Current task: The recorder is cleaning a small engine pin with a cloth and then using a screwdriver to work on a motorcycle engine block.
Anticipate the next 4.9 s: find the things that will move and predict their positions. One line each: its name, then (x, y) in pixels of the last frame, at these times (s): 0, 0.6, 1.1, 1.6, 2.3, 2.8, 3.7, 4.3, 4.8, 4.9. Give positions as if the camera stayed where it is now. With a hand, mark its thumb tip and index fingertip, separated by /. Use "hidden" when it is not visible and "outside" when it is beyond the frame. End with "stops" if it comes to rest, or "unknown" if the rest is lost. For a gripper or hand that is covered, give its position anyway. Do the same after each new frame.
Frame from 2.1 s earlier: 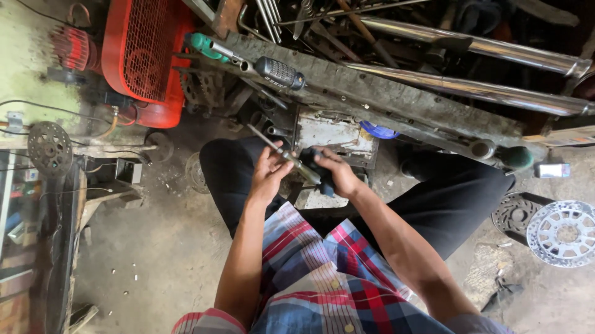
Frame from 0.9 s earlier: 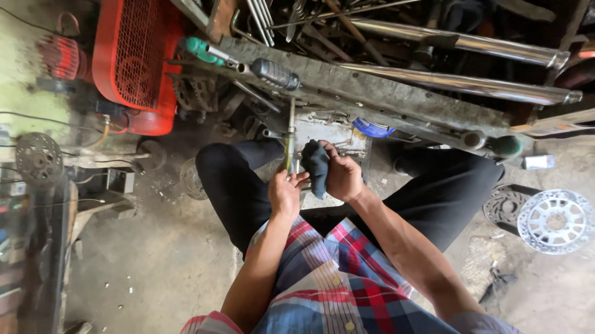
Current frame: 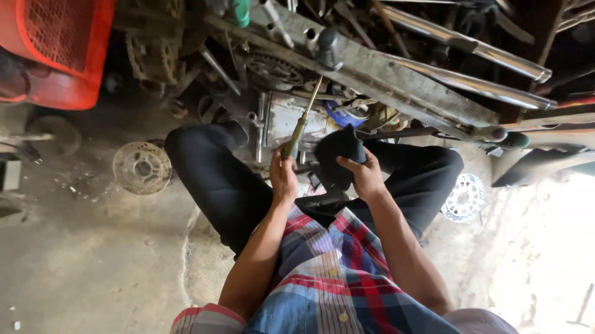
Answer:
screwdriver with yellow-green handle: (303, 120) (344, 141) (345, 137) (327, 148) (326, 144) (328, 158) (305, 175) (298, 180) (291, 177) (294, 175)
dark blue-grey cloth: (338, 158) (330, 151) (324, 151) (309, 158) (320, 142) (341, 148) (392, 170) (325, 191) (344, 176) (358, 165)
left hand: (289, 159)/(291, 147) (321, 168)/(316, 158) (327, 177)/(317, 169) (293, 169)/(307, 177) (300, 168)/(307, 186) (317, 179)/(310, 179) (276, 173)/(279, 172) (309, 177)/(297, 179) (294, 175)/(289, 174) (289, 170)/(283, 171)
right hand: (340, 159)/(343, 148) (340, 160)/(330, 156) (332, 159)/(331, 156) (313, 175)/(313, 167) (334, 143)/(329, 145) (354, 154)/(346, 155) (412, 167)/(410, 157) (332, 205)/(324, 175) (359, 184)/(354, 183) (374, 178)/(367, 170)

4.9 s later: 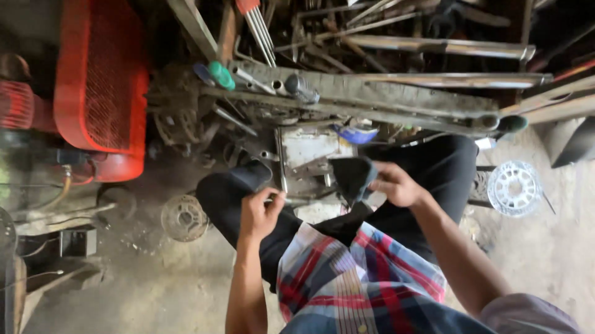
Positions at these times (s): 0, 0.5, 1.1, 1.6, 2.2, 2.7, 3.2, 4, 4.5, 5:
screwdriver with yellow-green handle: (290, 199) (293, 193) (305, 191) (295, 182) (293, 177) (294, 176) (298, 175) (289, 172) (271, 168) (273, 168)
dark blue-grey cloth: (352, 178) (331, 181) (324, 203) (315, 193) (313, 190) (321, 198) (320, 200) (314, 194) (315, 196) (310, 194)
left hand: (284, 196)/(281, 198) (292, 189)/(286, 191) (307, 199)/(304, 178) (303, 183)/(295, 176) (299, 181)/(296, 174) (295, 177)/(292, 167) (299, 180)/(300, 169) (303, 178)/(310, 178) (279, 171)/(287, 172) (284, 175)/(292, 175)
right hand: (371, 187)/(362, 181) (343, 197)/(333, 168) (327, 209)/(328, 200) (316, 201)/(327, 195) (313, 197)/(320, 189) (320, 199)/(315, 180) (314, 195)/(319, 198) (315, 197)/(323, 194) (318, 202)/(327, 197) (309, 200)/(315, 192)

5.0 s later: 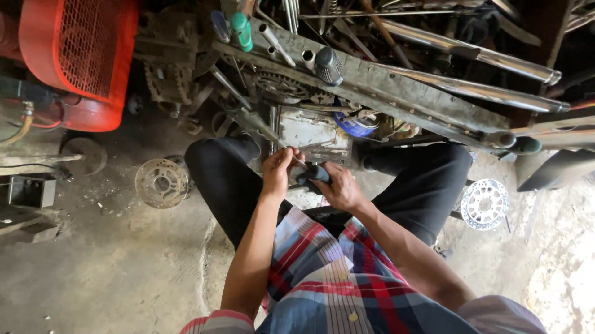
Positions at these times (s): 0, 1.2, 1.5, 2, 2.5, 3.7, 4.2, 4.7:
screwdriver with yellow-green handle: (278, 141) (304, 150) (302, 149) (330, 154) (334, 155) (321, 168) stops
dark blue-grey cloth: (314, 175) (324, 171) (326, 175) (327, 150) (326, 153) (338, 142) (345, 148) (341, 147)
left hand: (288, 151)/(296, 152) (310, 163)/(314, 168) (310, 161)/(314, 164) (323, 175)/(322, 180) (321, 178)/(323, 175) (320, 227)/(316, 212) (276, 297)/(279, 283) (275, 283)/(277, 281)
right hand: (312, 181)/(320, 174) (324, 180)/(333, 165) (335, 187)/(344, 187) (363, 148)/(348, 153) (331, 156)/(332, 144) (352, 138)/(343, 137) (356, 139)/(352, 131) (354, 138)/(347, 134)

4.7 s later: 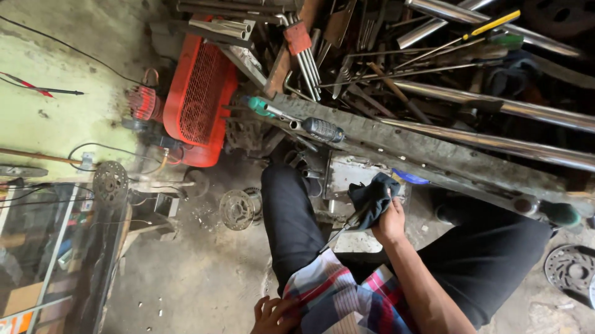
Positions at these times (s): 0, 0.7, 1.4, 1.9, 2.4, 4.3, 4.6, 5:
screwdriver with yellow-green handle: (351, 221) (350, 220) (345, 211) (340, 204) hidden (344, 201) (348, 199) (385, 182)
dark blue-grey cloth: (373, 199) (374, 197) (377, 201) (363, 202) (358, 212) (343, 215) (346, 217) (377, 208)
left hand: (293, 320)/(294, 318) outside/(260, 319) (330, 221)/(330, 216) (320, 199)/(318, 197) (353, 203)/(353, 199) unknown
right hand: (387, 191)/(381, 186) (390, 189)/(382, 184) (392, 196)/(380, 190) (367, 215)/(366, 210) (351, 219)/(351, 208) (343, 214)/(346, 207) (347, 217)/(351, 212) (377, 204)/(382, 197)

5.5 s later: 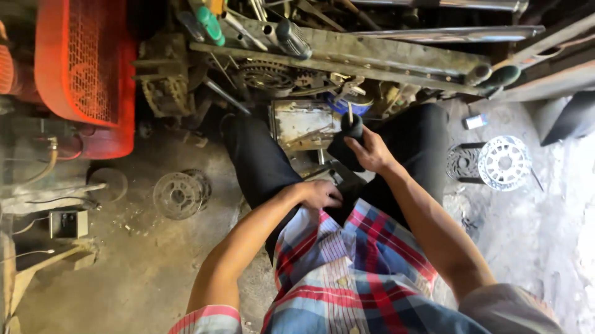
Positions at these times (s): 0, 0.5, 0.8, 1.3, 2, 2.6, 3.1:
screwdriver with yellow-green handle: (351, 118) (337, 117) (331, 113) (321, 127) (288, 141) stops
dark blue-grey cloth: (347, 143) (334, 140) (332, 139) (328, 145) (312, 157) (311, 153) (313, 148)
left hand: (338, 207)/(341, 204) (335, 212)/(340, 206) (330, 216)/(337, 207) (297, 142)/(301, 138) (281, 135)/(282, 136) (295, 143)/(291, 136) (288, 140)/(284, 137)
right hand: (347, 141)/(347, 132) (334, 138)/(334, 129) (331, 134)/(329, 126) (326, 138)/(324, 142) (307, 154)/(311, 158) (308, 148)/(312, 157) (321, 128)/(316, 147)

